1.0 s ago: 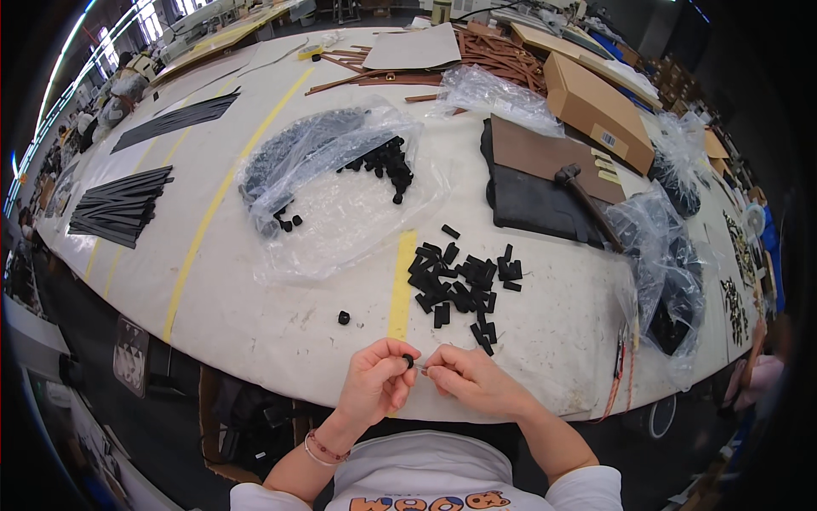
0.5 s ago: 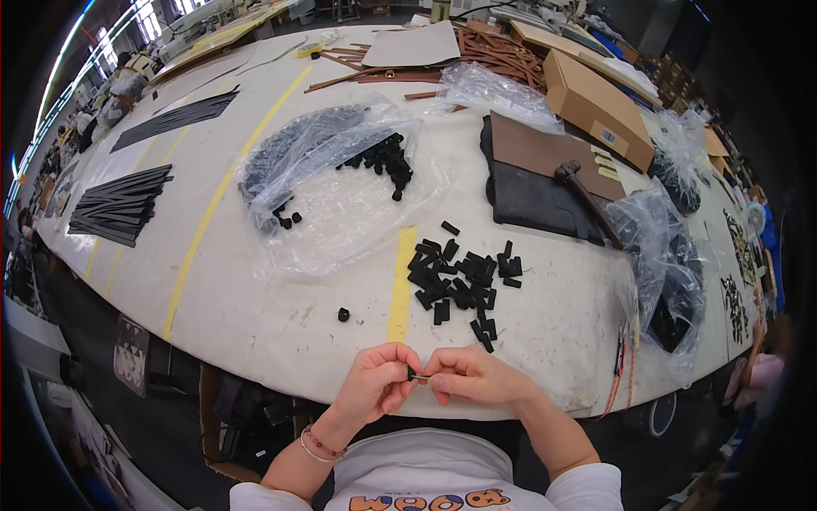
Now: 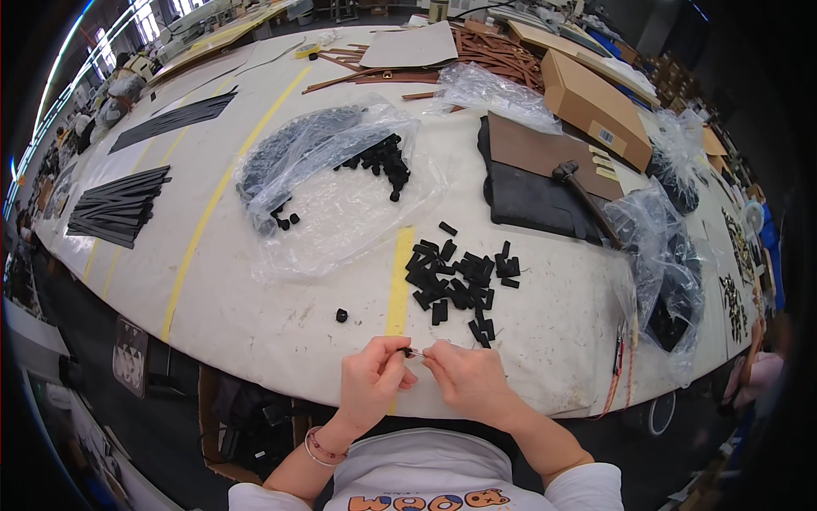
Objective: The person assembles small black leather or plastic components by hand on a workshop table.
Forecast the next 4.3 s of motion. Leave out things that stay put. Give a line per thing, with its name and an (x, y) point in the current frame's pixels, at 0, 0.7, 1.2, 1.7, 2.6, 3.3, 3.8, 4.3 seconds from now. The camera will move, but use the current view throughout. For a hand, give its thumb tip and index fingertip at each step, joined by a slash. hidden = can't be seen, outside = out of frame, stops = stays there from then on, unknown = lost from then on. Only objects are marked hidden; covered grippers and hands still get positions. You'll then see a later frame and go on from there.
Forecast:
small black leather loop: (406, 351) (412, 345) (403, 345) (376, 339) (358, 332) stops
small black leather loop: (484, 341) (484, 341) (484, 341) (484, 341) (438, 359) (438, 357) (439, 365) (440, 372)
metal tweezers: (421, 355) (430, 348) (432, 356) (431, 362) (466, 352) (454, 358) (434, 380) (450, 358)
left hand: (401, 358)/(410, 350) (404, 359)/(399, 350) (402, 356)/(402, 345) (382, 350)/(377, 341) (417, 350)/(424, 355) (431, 368)/(428, 361) (429, 366)/(430, 367) (428, 379)/(427, 376)
right hand: (426, 369)/(429, 364) (433, 354)/(437, 350) (427, 357)/(424, 353) (426, 372)/(430, 363) (446, 370)/(443, 356) (445, 361)/(444, 352) (442, 375)/(441, 367) (450, 372)/(441, 360)

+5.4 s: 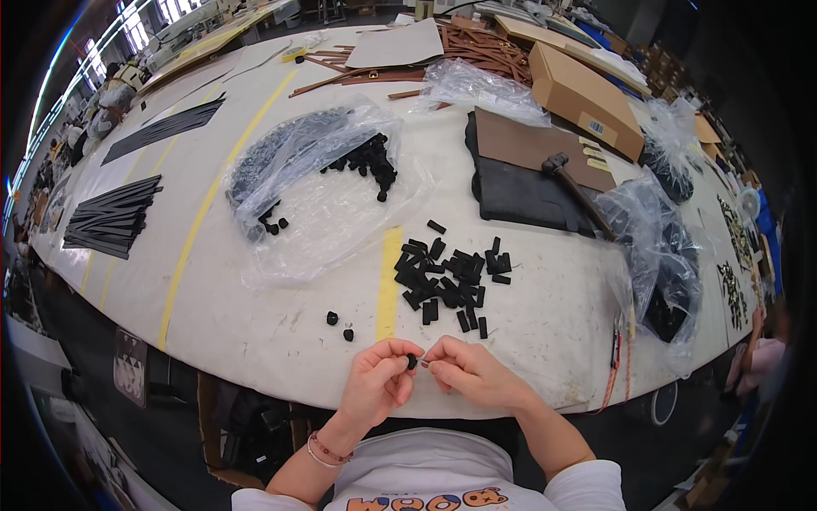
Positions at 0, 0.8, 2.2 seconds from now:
small black leather loop: (411, 362) (412, 379) (406, 362)
metal tweezers: (425, 363) (423, 384) (422, 363)
left hand: (404, 359)/(413, 354) (402, 379)/(418, 376) (399, 364)/(410, 357)
right hand: (436, 368)/(431, 367) (432, 386)/(429, 390) (425, 379)/(425, 374)

